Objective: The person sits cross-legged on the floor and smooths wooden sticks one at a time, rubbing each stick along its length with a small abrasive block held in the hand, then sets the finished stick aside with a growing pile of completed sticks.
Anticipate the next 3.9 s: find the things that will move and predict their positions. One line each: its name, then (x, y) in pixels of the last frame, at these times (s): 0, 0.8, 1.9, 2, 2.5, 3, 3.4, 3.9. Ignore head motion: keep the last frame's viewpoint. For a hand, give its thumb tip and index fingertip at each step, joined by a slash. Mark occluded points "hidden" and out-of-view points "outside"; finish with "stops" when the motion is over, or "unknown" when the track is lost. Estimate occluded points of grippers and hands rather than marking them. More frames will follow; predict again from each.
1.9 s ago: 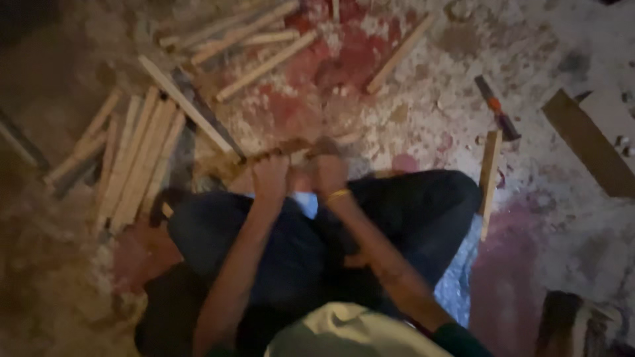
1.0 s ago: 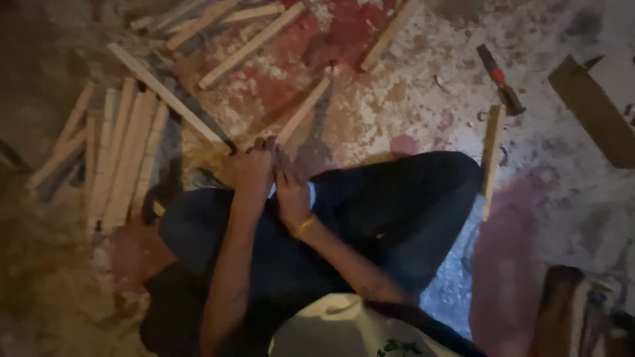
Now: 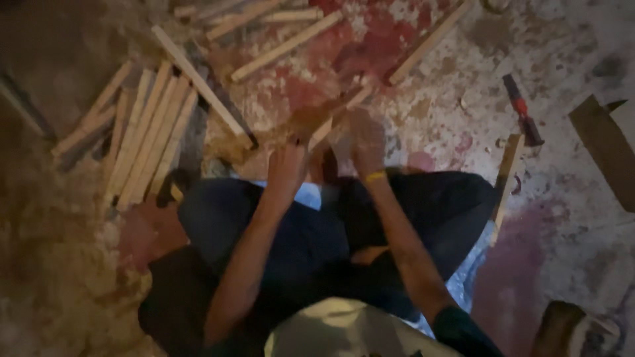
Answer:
small brown abrasive block: (354, 112) (350, 124) (342, 120) (362, 109) (321, 134) (325, 128) (377, 103) (333, 129)
left hand: (302, 155)/(299, 152) (312, 153)/(314, 139) (288, 145)/(290, 140) (294, 156)/(296, 135) (301, 146)/(303, 143) (316, 154)/(310, 137) (313, 151)/(311, 135) (303, 155)/(303, 138)
right hand: (356, 133)/(352, 112) (341, 142)/(339, 119) (331, 145)/(339, 120) (357, 132)/(363, 106) (320, 149)/(319, 129) (336, 143)/(332, 122) (373, 113)/(369, 97) (334, 150)/(332, 124)

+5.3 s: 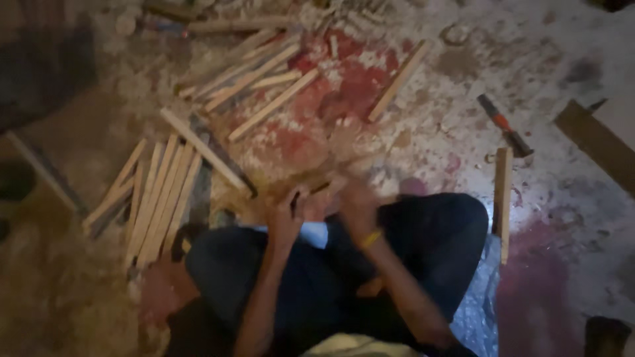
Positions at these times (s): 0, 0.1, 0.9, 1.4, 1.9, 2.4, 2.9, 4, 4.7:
light wooden stick: (337, 180) (338, 184) (328, 188) (334, 184) (334, 184) (330, 185) (332, 184) (323, 189) (317, 187)
small brown abrasive block: (345, 176) (308, 189) (363, 182) (305, 183) (322, 185) (295, 187) (367, 181) (294, 193) (302, 187)
left hand: (301, 197)/(298, 191) (299, 194)/(297, 193) (289, 189)/(287, 188) (288, 188)/(292, 187) (292, 190)/(287, 179) (291, 193)/(287, 180) (294, 187)/(290, 187) (286, 203)/(279, 195) (280, 197)/(272, 185)
right hand: (346, 191)/(341, 180) (319, 207)/(313, 190) (365, 191)/(361, 183) (309, 199)/(305, 181) (332, 204)/(326, 184) (306, 208)/(295, 188) (369, 194)/(361, 180) (308, 217)/(295, 193) (313, 209)/(301, 188)

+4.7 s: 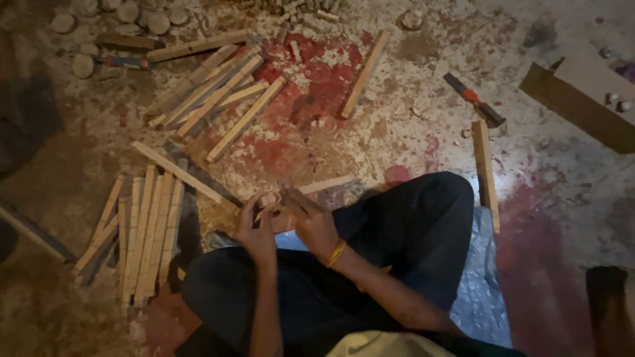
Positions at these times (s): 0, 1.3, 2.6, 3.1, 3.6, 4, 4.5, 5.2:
light wooden stick: (303, 190) (307, 180) (314, 180) (299, 192) (316, 178) (311, 182) (311, 184) (318, 186)
small brown abrasive block: (288, 193) (338, 168) (284, 199) (345, 159) (296, 189) (346, 161) (306, 186) (337, 173)
left hand: (268, 208)/(258, 197) (280, 209)/(270, 201) (278, 209)/(269, 207) (280, 216)/(270, 214) (285, 210)/(279, 202) (286, 201)/(276, 194) (278, 206)/(270, 196) (286, 203)/(275, 194)
right hand: (302, 213)/(287, 194) (341, 188)/(340, 179) (284, 222)/(284, 199) (336, 170)/(333, 163) (301, 203)/(298, 191) (343, 165)/(338, 158) (311, 206)/(303, 187) (372, 162)/(364, 155)

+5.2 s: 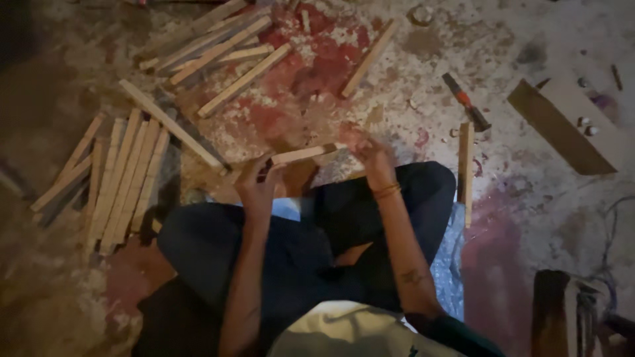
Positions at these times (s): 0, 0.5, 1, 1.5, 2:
light wooden stick: (313, 152) (297, 154) (310, 151) (305, 149) (309, 145)
small brown abrasive block: (329, 148) (305, 151) (286, 154) (277, 152) (291, 149)
right hand: (364, 142)/(357, 134) (309, 163)/(299, 145) (294, 171)/(283, 153) (284, 171)/(274, 153) (288, 171)/(284, 151)

